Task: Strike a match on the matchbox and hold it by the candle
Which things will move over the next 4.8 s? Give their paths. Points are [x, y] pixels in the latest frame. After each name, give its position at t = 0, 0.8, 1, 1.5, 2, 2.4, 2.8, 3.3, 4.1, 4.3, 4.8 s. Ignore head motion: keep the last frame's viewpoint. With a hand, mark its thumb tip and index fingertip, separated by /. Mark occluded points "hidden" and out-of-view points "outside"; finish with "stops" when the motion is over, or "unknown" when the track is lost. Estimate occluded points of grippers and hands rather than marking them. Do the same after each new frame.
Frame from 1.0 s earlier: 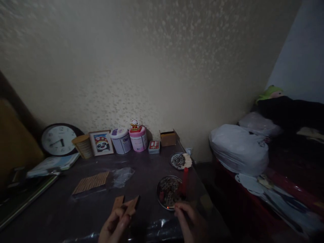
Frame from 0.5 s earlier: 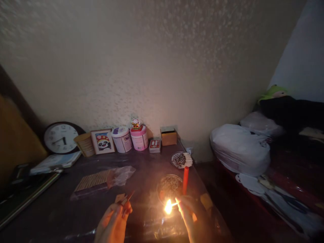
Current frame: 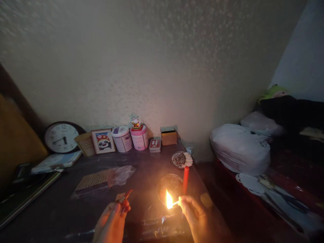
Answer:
wooden matchstick: [175, 203] [172, 207] [172, 207] [171, 207] [170, 209] [168, 212] [167, 214] stops
thin wooden piece with charred tip: [126, 198] [125, 197] [125, 196] [125, 197] [132, 199] [145, 202] [147, 203] [146, 202] [144, 201] stops
left hand: [125, 209]/[123, 207] [118, 204]/[121, 206] [116, 203]/[119, 207] [117, 203]/[120, 205] [127, 204]/[127, 208] [143, 208]/[141, 215] [143, 208]/[142, 215] [143, 207]/[142, 213] [140, 207]/[141, 211] stops
right hand: [183, 201]/[179, 201] [178, 202]/[178, 210] [177, 202]/[177, 209] [177, 203]/[176, 208] [176, 205]/[174, 210] [173, 207]/[173, 212] [172, 209]/[171, 214] [172, 209]/[171, 215] stops

